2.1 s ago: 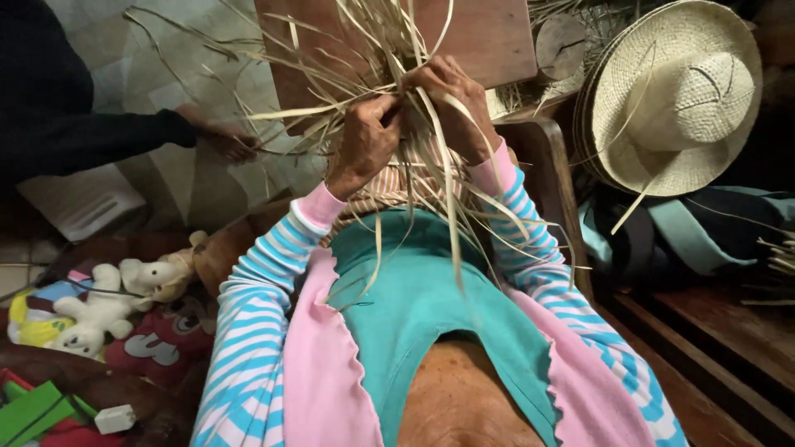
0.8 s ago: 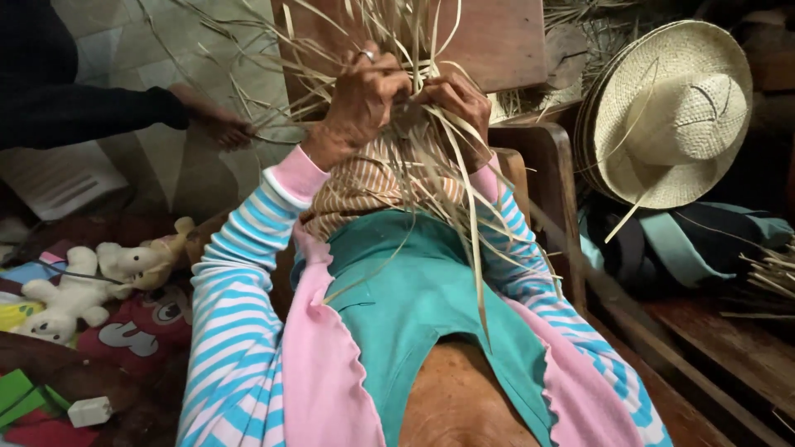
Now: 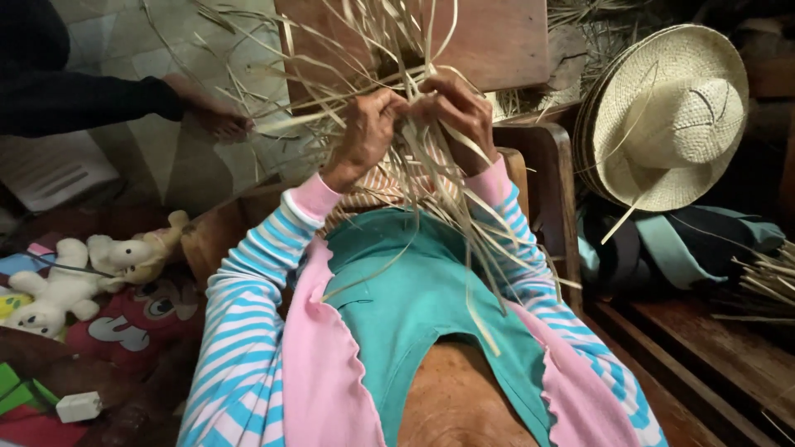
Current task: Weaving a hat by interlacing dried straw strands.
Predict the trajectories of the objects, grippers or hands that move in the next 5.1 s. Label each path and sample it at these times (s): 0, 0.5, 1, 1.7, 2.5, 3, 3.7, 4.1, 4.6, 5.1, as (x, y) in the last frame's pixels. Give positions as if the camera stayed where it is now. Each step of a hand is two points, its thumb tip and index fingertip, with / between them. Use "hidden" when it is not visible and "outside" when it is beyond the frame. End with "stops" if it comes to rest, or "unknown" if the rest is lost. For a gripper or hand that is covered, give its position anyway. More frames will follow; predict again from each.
partly woven bundle of dried straw strands: (410, 94) (400, 75) (408, 96) (397, 88) (394, 99) (396, 100) (391, 126) (389, 130) (378, 130) (382, 133)
left hand: (405, 102)/(405, 116) (389, 93)/(399, 86) (405, 101)/(393, 124) (386, 116)/(397, 104) (403, 108)/(399, 103) (390, 112)/(400, 109) (398, 132)/(389, 143) (393, 145)/(391, 133) (386, 140)/(381, 140) (390, 142)/(384, 145)
right hand: (413, 108)/(416, 106) (405, 88)/(406, 73) (411, 122)/(415, 120) (406, 94)/(405, 94) (407, 120)/(409, 124) (402, 119)/(408, 112) (413, 136)/(407, 128) (397, 151)/(398, 143) (389, 147)/(391, 142) (337, 240)/(329, 243)

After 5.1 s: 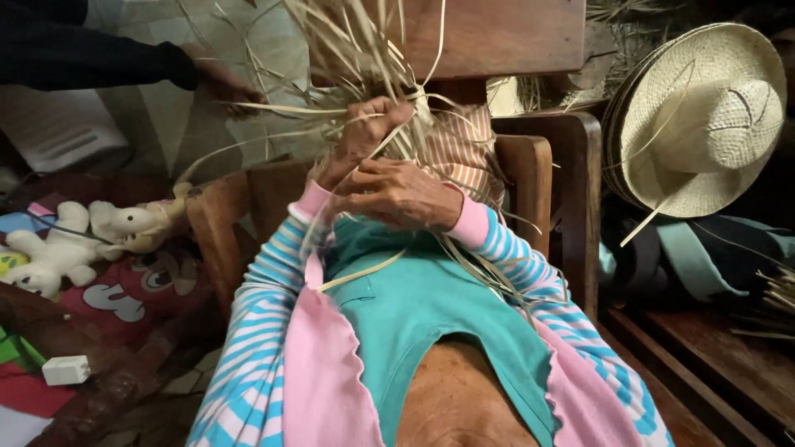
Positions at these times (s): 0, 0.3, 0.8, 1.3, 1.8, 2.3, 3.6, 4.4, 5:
partly woven bundle of dried straw strands: (405, 104) (395, 112) (398, 116) (391, 118) (394, 115) (391, 115) (401, 121) (389, 111) (388, 110)
left hand: (410, 120)/(404, 124) (390, 124)/(384, 119) (387, 135)/(388, 137) (388, 135)/(391, 136) (387, 133)/(387, 138) (386, 137)/(386, 141) (395, 131)/(397, 141) (382, 134)/(383, 129) (404, 130)/(396, 134)
right hand: (353, 208)/(343, 212) (414, 126)/(406, 126) (428, 118)/(425, 113) (419, 135)/(399, 131) (412, 123)/(411, 112) (399, 125)/(405, 118) (405, 148)/(403, 146) (393, 108)/(395, 108) (391, 115)/(392, 120)

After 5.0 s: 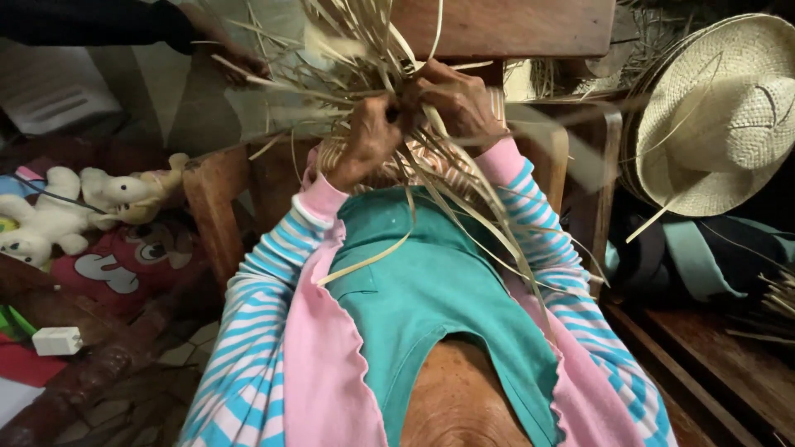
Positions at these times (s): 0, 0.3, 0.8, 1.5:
left hand: (418, 112)/(409, 116) (396, 105)/(400, 111) (414, 110)/(408, 119) (413, 106)/(396, 131)
right hand: (406, 95)/(408, 101) (415, 94)/(411, 90) (419, 90)/(418, 93) (477, 125)/(454, 120)

